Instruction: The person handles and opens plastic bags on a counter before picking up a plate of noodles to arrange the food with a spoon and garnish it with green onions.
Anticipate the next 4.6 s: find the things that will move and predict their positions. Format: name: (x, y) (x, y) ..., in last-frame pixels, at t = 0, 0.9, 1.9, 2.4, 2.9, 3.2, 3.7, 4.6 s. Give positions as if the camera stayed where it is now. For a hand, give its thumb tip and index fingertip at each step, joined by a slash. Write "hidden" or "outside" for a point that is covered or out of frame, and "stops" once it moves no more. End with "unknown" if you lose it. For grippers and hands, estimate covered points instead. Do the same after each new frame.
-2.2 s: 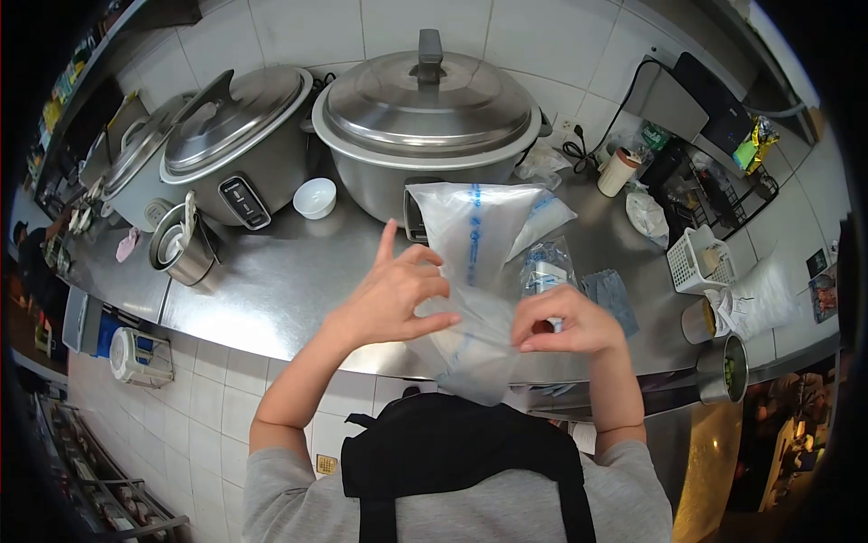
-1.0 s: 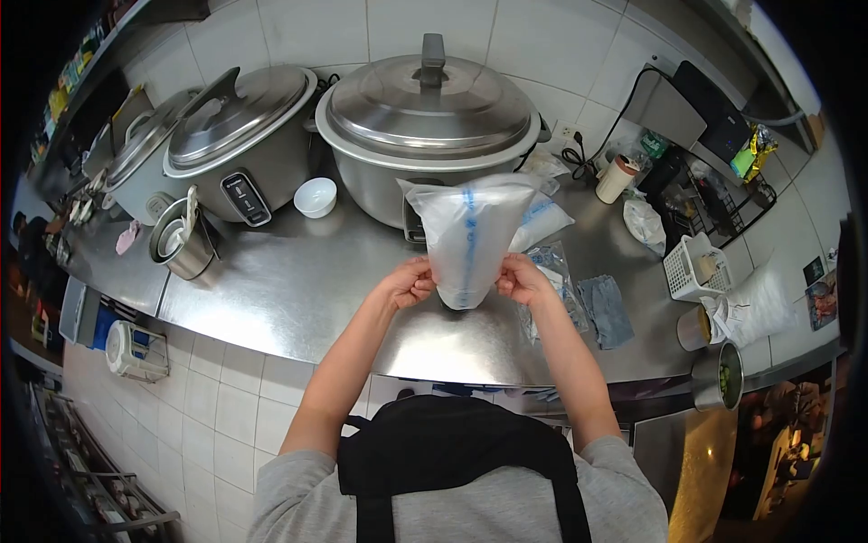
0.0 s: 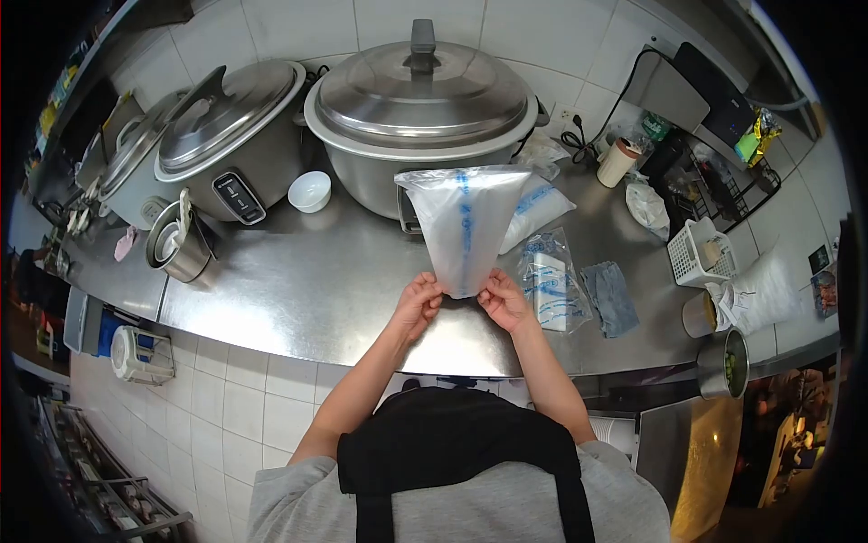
clear plastic bag with blue print: hidden hidden (532, 335) (451, 322) (426, 332) (422, 319) (404, 323) (421, 352)
left hand: (441, 281)/(435, 275) (479, 340)/(481, 334) (515, 325)/(519, 294) (456, 318)/(460, 320) (426, 332)/(421, 330) (410, 320)/(410, 309) (388, 317)/(374, 316) (415, 324)/(417, 317)
right hand: (488, 274)/(489, 269) (547, 313)/(550, 311) (574, 304)/(570, 303) (583, 286)/(585, 281) (559, 275)/(555, 274) (451, 300)/(446, 301) (418, 309)/(420, 326) (429, 338)/(446, 334)

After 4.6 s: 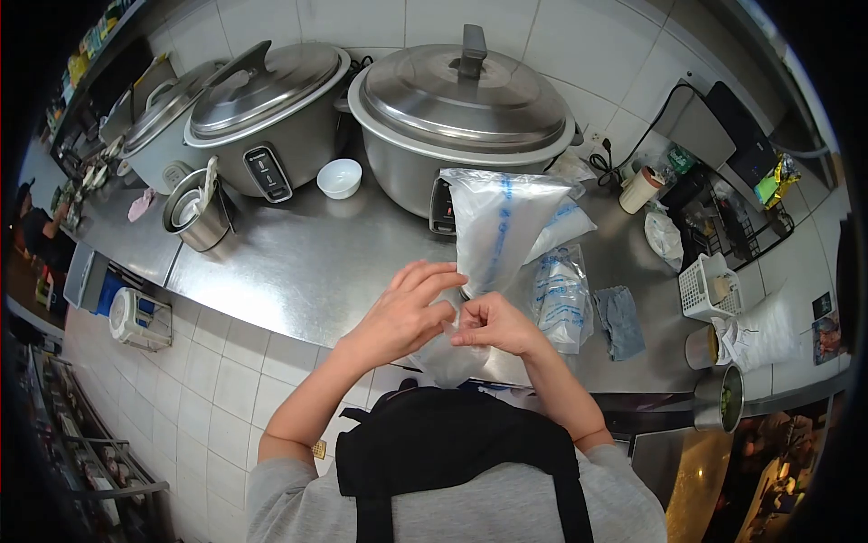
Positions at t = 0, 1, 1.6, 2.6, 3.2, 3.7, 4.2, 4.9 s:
clear plastic bag with blue print: (450, 346) (522, 324) (536, 244) (497, 229) stops
clear plastic bag with blue print: hidden hidden hidden hidden hidden hidden (535, 324) (449, 297)
left hand: (443, 319)/(447, 313) (454, 307)/(446, 298) (475, 171)/(478, 179) (464, 246)/(462, 248) (464, 295)/(457, 289) (475, 337)/(477, 325) (543, 347)/(545, 333) (433, 284)/(420, 280)
right hand: (452, 335)/(469, 334) (546, 336)/(543, 317) (559, 189)/(556, 189) (508, 247)/(507, 251) (506, 301)/(506, 291) (583, 336)/(589, 331) (585, 289)/(580, 291) (472, 333)/(470, 336)

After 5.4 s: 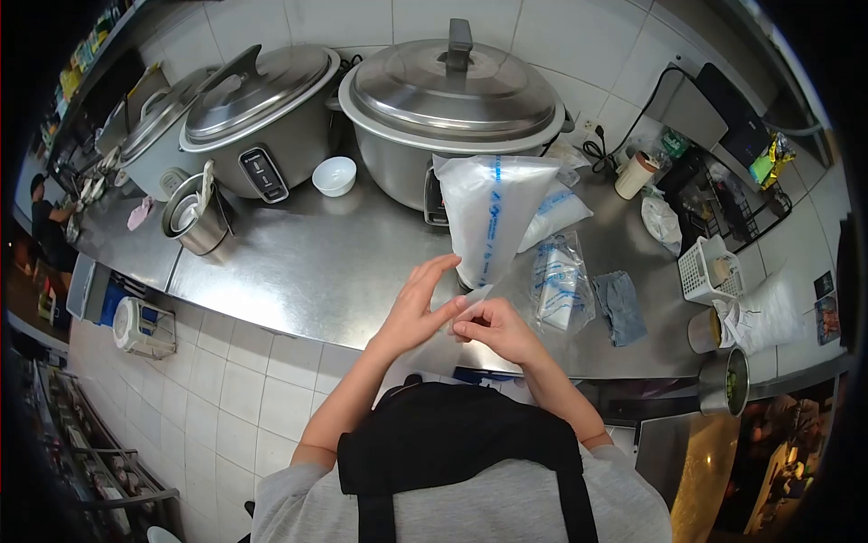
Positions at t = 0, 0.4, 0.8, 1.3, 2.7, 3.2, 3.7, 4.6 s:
clear plastic bag with blue print: (441, 339) (465, 334) (477, 339) (476, 328) (496, 213) (489, 215) (490, 229) (492, 237)
left hand: (462, 290)/(452, 259) (473, 300)/(462, 283) (472, 304)/(462, 306) (475, 303)/(462, 307) (458, 231)/(457, 237) (466, 220)/(465, 223) (453, 269)/(450, 263) (470, 293)/(456, 289)
right hand: (457, 320)/(455, 324) (467, 328)/(477, 327) (491, 315)/(498, 316) (495, 324)/(499, 311) (519, 227)/(520, 225) (496, 216)/(497, 220) (516, 265)/(515, 260) (503, 295)/(508, 282)

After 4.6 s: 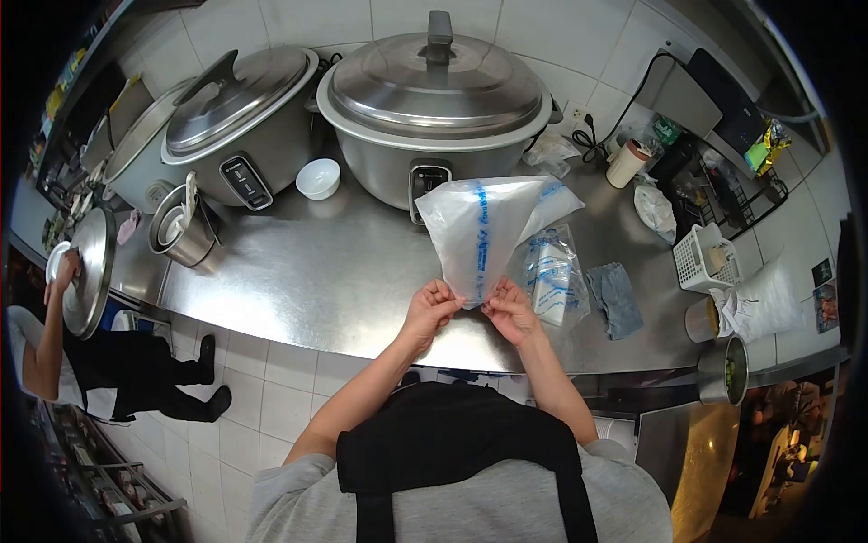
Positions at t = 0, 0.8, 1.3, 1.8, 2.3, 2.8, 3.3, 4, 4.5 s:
clear plastic bag with blue print: hidden hidden hidden hidden hidden hidden hidden (635, 305) (665, 254)
left hand: (460, 295)/(446, 291) (476, 281)/(463, 249) (451, 237)/(419, 177) (467, 197)/(441, 156) (476, 263)/(453, 221) (416, 316)/(417, 303) (530, 334)/(539, 314) (545, 294)/(554, 283) (564, 321)/(576, 280)
right hand: (494, 296)/(499, 282) (495, 264)/(490, 258) (610, 305)/(620, 296) (497, 208)/(496, 175) (488, 259)/(487, 236) (570, 314)/(577, 303) (569, 300)/(571, 300) (686, 297)/(681, 298) (707, 270)/(702, 257)

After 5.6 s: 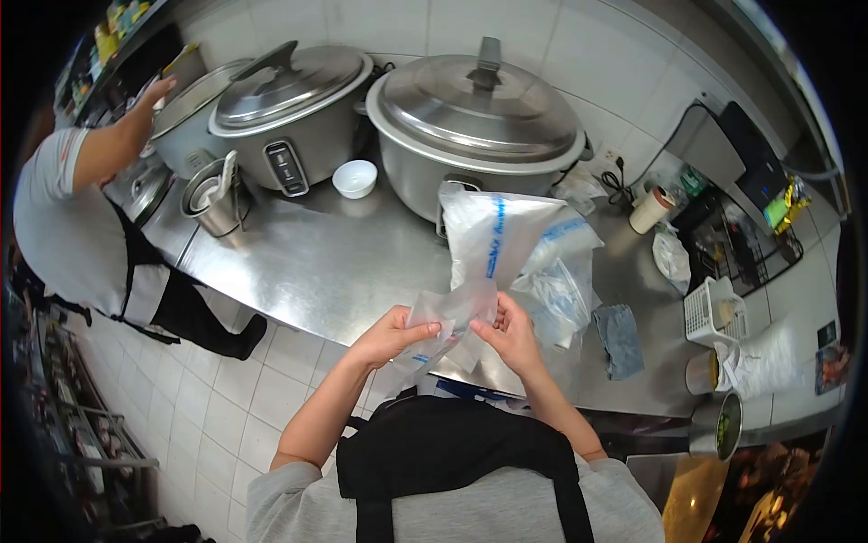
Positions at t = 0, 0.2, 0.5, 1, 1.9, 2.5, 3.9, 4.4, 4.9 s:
clear plastic bag with blue print: (445, 329) (414, 333) (408, 326) (463, 353) (430, 370) (441, 359) (512, 280) (519, 240) (497, 234)
left hand: (438, 326)/(445, 322) (409, 325)/(419, 322) (390, 305)/(388, 276) (447, 351)/(436, 347) (463, 351)/(457, 342) (403, 342)/(395, 332) (513, 223)/(525, 223) (470, 183)/(469, 197) (458, 254)/(466, 257)
right hand: (473, 321)/(478, 296) (466, 316)/(464, 315) (450, 314)/(458, 314) (483, 304)/(483, 298) (486, 354)/(475, 319) (511, 340)/(516, 328) (565, 231)/(571, 233) (565, 196)/(567, 202) (518, 252)/(511, 249)

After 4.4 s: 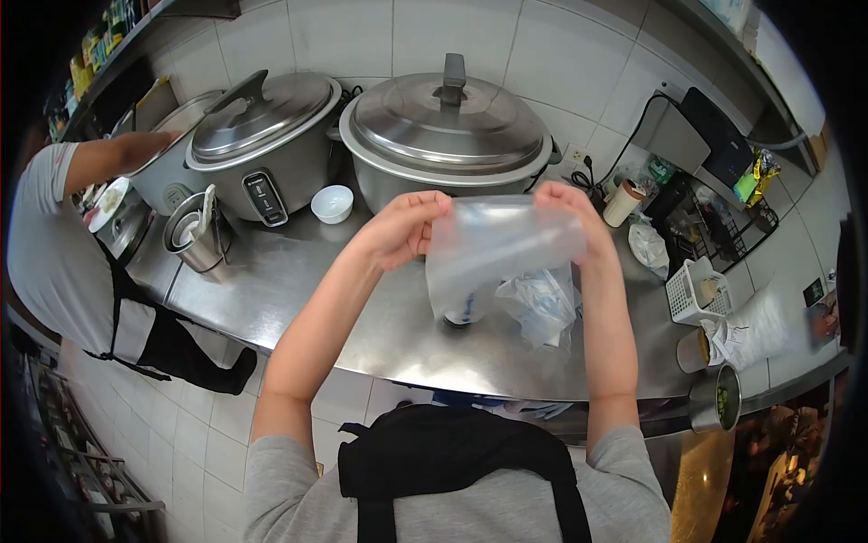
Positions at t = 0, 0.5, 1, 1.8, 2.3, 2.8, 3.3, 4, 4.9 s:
clear plastic bag with blue print: (499, 247) (476, 244) (464, 245) stops
clear plastic bag with blue print: (540, 299) (540, 299) (540, 299) (540, 299) (502, 348) (489, 363) (451, 353) (436, 358) (453, 340)
left hand: (447, 198)/(448, 211) (440, 268)/(449, 270) (445, 265)/(446, 270) (439, 327)/(431, 321) (475, 322)/(501, 343) (496, 356)/(509, 334) (434, 360)/(449, 324) (429, 329)/(425, 317) (441, 329)/(433, 324)
right hand: (538, 201)/(540, 206) (498, 259)/(491, 257) (480, 265)/(481, 269) (495, 323)/(501, 314) (484, 386)/(489, 384) (608, 339)/(613, 332) (480, 341)/(474, 346) (449, 336)/(460, 334) (471, 305)/(474, 307)

